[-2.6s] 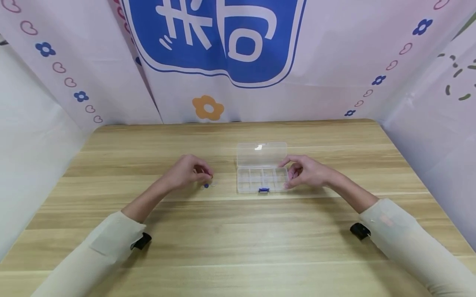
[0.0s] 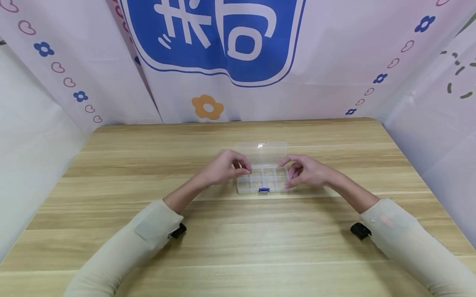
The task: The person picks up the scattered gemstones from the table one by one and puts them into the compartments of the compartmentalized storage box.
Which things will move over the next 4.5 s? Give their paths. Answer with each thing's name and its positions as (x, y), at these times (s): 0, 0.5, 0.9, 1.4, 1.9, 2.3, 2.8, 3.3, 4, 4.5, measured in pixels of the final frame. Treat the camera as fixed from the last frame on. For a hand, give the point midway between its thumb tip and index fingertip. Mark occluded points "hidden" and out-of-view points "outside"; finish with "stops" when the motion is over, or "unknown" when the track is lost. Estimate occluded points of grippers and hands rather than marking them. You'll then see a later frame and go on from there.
pale pink gemstone: (251, 172) (261, 175) (266, 177) (271, 177) hidden hidden hidden hidden hidden hidden
left hand: (243, 173) (253, 175) (258, 177) (264, 177) (256, 175) (236, 175) (217, 174) (202, 178) (198, 184) (196, 184)

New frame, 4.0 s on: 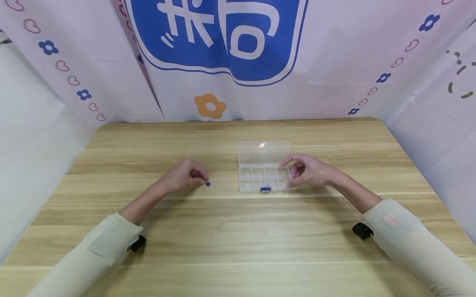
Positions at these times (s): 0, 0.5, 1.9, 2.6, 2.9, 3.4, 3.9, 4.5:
orange gemstone: hidden (205, 181) (218, 176) (227, 174) (233, 173) (245, 173) (251, 172) (258, 170)
left hand: (200, 182) (198, 183) (212, 177) (221, 175) (225, 174) (237, 174) (244, 173) (250, 170)

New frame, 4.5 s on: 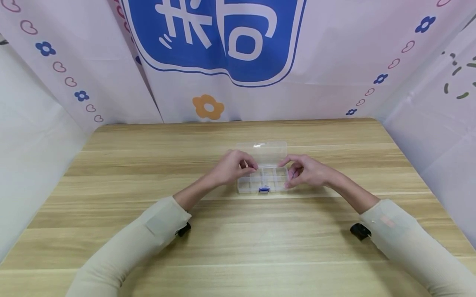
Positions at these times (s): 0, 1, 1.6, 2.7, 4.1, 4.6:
dark blue gemstone: (206, 186) (206, 186) (206, 186) (207, 185) (212, 176) (212, 175)
left hand: (249, 171) (221, 172) (204, 177) (201, 186) (205, 175) (205, 175)

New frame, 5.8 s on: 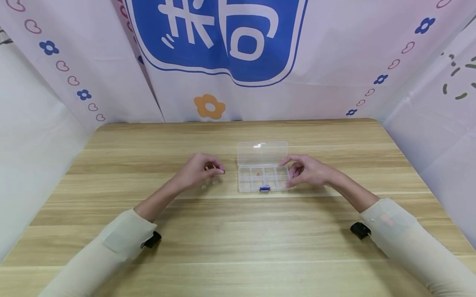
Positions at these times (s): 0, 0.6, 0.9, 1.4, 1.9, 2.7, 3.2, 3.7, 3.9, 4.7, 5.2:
dark blue gemstone: (224, 172) (233, 172) (240, 173) (247, 172) (255, 175) (262, 186) stops
left hand: (216, 173) (226, 172) (232, 173) (240, 172) (249, 175) (248, 176) (227, 175) (212, 175) (210, 177) (210, 183) (210, 182)

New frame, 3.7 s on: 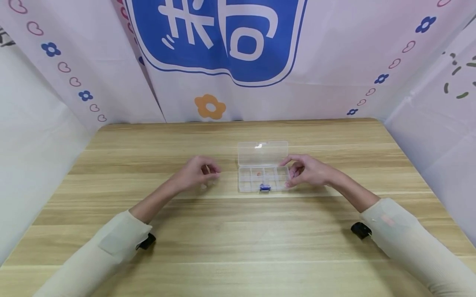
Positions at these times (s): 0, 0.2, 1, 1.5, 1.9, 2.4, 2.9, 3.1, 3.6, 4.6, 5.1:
white gemstone: (215, 183) (215, 183) (216, 183) (217, 182) (218, 180) (219, 180) (221, 176) (222, 174) (223, 172) (234, 171) (238, 170)
left hand: (213, 176) (210, 177) (210, 183) (210, 182) (212, 179) (212, 179) (214, 176) (215, 174) (216, 172) (226, 172) (231, 170)

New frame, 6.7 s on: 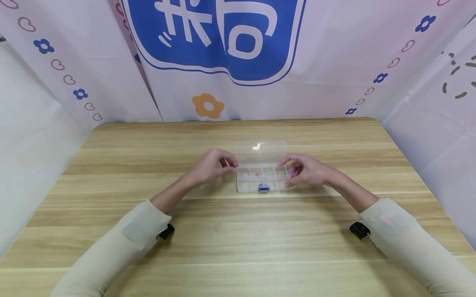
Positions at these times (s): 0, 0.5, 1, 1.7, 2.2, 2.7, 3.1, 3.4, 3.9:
pale translucent gemstone: (202, 187) (202, 187) (202, 187) (203, 188) (203, 187) (207, 180) (210, 179) (212, 177) (218, 174)
left hand: (230, 170) (213, 174) (202, 180) (198, 188) (197, 187) (200, 181) (203, 178) (205, 177) (212, 174)

